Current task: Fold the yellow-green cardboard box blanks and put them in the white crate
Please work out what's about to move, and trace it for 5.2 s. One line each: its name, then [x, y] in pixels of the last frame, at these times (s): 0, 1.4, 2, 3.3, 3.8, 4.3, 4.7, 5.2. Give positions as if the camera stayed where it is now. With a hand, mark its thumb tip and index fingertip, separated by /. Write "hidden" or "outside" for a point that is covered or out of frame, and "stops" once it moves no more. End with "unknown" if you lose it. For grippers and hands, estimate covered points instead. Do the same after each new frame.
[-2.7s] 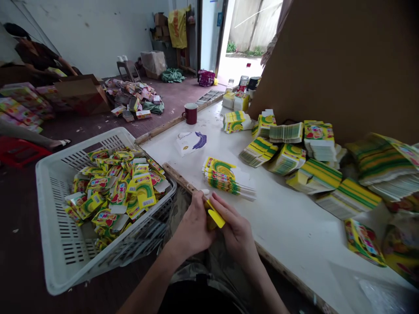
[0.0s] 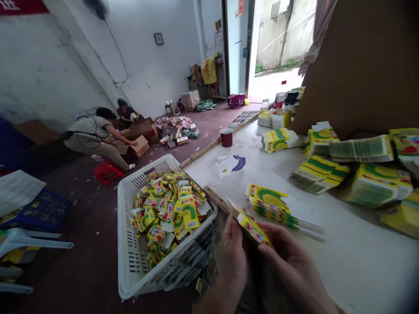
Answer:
yellow-green cardboard box: [251, 227] [269, 256] [266, 245] hidden hidden hidden hidden hidden
yellow-green cardboard box: [270, 198] [270, 198] [270, 198] [226, 222] [246, 236] [263, 249] [275, 256] [265, 249]
right hand: [257, 241]/[255, 227] [278, 264]/[263, 231] [275, 258]/[264, 237] [239, 255]/[243, 222] [265, 245]/[257, 242] [282, 251]/[309, 220] [280, 241]/[266, 216] [283, 256]/[271, 224]

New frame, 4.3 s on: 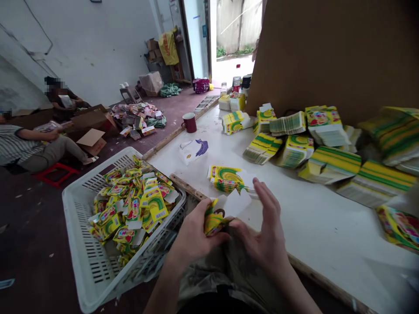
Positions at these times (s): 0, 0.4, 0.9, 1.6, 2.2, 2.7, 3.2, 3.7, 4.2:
yellow-green cardboard box: [218, 218] [228, 221] [222, 218] [221, 213] hidden hidden hidden hidden hidden
yellow-green cardboard box: [228, 174] [228, 174] [228, 174] [228, 174] [226, 174] [215, 183] [208, 210] [218, 224] [228, 224]
left hand: [231, 235]/[218, 202] [231, 234]/[225, 207] [219, 230]/[216, 206] [217, 225]/[220, 204] [163, 189]/[166, 189] [193, 203]/[201, 189] [206, 209]/[206, 203] [231, 242]/[219, 203] [234, 236]/[225, 211]
right hand: [230, 216]/[247, 185] [229, 208]/[220, 190] [234, 219]/[223, 196] [228, 223]/[220, 207] [238, 181]/[237, 171] [224, 197]/[229, 180] [218, 218]/[215, 210] [231, 222]/[221, 211] [227, 211]/[218, 195]

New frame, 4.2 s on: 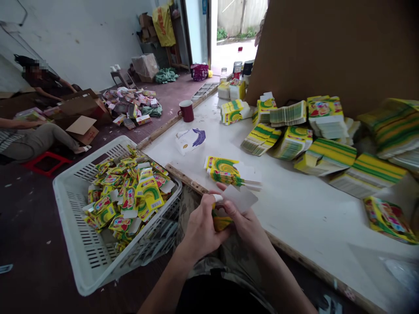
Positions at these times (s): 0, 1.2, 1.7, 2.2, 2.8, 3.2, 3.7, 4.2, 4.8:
yellow-green cardboard box: [224, 215] [88, 164] hidden hidden hidden hidden hidden hidden hidden
yellow-green cardboard box: [223, 166] [222, 167] [213, 172] [207, 197] [220, 215] [226, 209] [220, 215] [219, 213] [99, 164]
left hand: [229, 226]/[221, 201] [100, 186]/[123, 179] [182, 191]/[193, 180] [198, 193]/[200, 189] [232, 231]/[218, 196] [234, 219]/[220, 193] [221, 216]/[220, 196] [221, 224]/[212, 200] [108, 181]/[132, 179]
right hand: [223, 202]/[215, 186] [234, 174]/[234, 163] [219, 186]/[228, 172] [212, 204]/[210, 198] [229, 207]/[251, 178] [232, 196]/[257, 174] [224, 215]/[211, 190] [224, 228]/[216, 216] [234, 176]/[237, 164]

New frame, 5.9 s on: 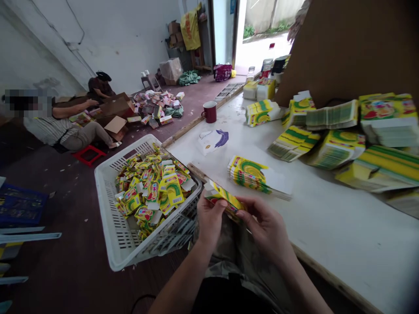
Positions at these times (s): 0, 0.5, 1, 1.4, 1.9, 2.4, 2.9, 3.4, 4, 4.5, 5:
yellow-green cardboard box: [223, 196] [229, 204] [246, 215] [250, 217] [242, 211] [240, 211] [236, 208] hidden hidden hidden hidden
yellow-green cardboard box: [251, 169] [251, 169] [251, 169] [251, 169] [251, 169] [251, 169] [251, 169] [249, 167] [251, 163] [209, 196] [231, 201]
left hand: [226, 200]/[221, 192] [210, 192]/[209, 189] [256, 232]/[240, 200] [255, 227]/[247, 203] [240, 223]/[236, 199] [240, 224]/[236, 200] [237, 222]/[233, 197] [178, 182]/[192, 180] [222, 188]/[227, 188] [199, 187]/[219, 191] [217, 190]/[221, 190]
right hand: [238, 208]/[235, 200] [241, 213]/[233, 209] [259, 210]/[275, 182] [253, 204]/[256, 182] [246, 216]/[237, 192] [245, 223]/[236, 217] [237, 221]/[238, 196] [259, 180]/[258, 170] [261, 180]/[263, 168] [219, 227]/[223, 205] [244, 210]/[239, 207]

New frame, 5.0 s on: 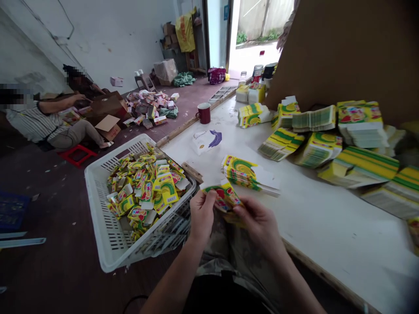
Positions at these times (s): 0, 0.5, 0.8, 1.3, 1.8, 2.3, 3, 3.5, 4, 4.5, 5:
yellow-green cardboard box: [223, 197] [233, 198] [235, 198] [239, 207] [236, 209] [233, 200] [235, 203] [234, 204] [230, 204] [128, 163] hidden
left hand: [210, 187]/[214, 187] [244, 215]/[228, 190] [245, 211]/[222, 187] [247, 220]/[232, 186] [244, 223]/[234, 193] [238, 214]/[227, 192] [238, 221]/[228, 194] [234, 221]/[226, 196] [233, 222]/[224, 196] [176, 170]/[159, 160] [224, 197]/[222, 188]
right hand: [235, 205]/[231, 203] [245, 200]/[257, 174] [245, 192]/[260, 172] [242, 197]/[234, 178] [234, 217]/[228, 187] [241, 207]/[235, 184] [244, 211]/[234, 203] [236, 209]/[237, 183] [237, 206]/[235, 187] [247, 202]/[245, 188] [255, 174]/[254, 167]

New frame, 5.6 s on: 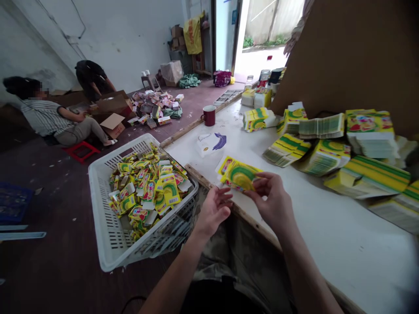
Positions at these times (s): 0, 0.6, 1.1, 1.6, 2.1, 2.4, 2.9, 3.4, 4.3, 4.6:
yellow-green cardboard box: [240, 174] [220, 200] [234, 190] [239, 204] [246, 210] [247, 211] [249, 214] [245, 216] [237, 217] [236, 211]
right hand: [245, 188]/[253, 178] [222, 218]/[225, 202] [252, 203]/[240, 193] [249, 212]/[273, 184] [260, 205]/[240, 199] [254, 204]/[245, 189] [257, 201]/[244, 189] [245, 214]/[238, 191] [242, 228]/[231, 225] [238, 220]/[227, 209]

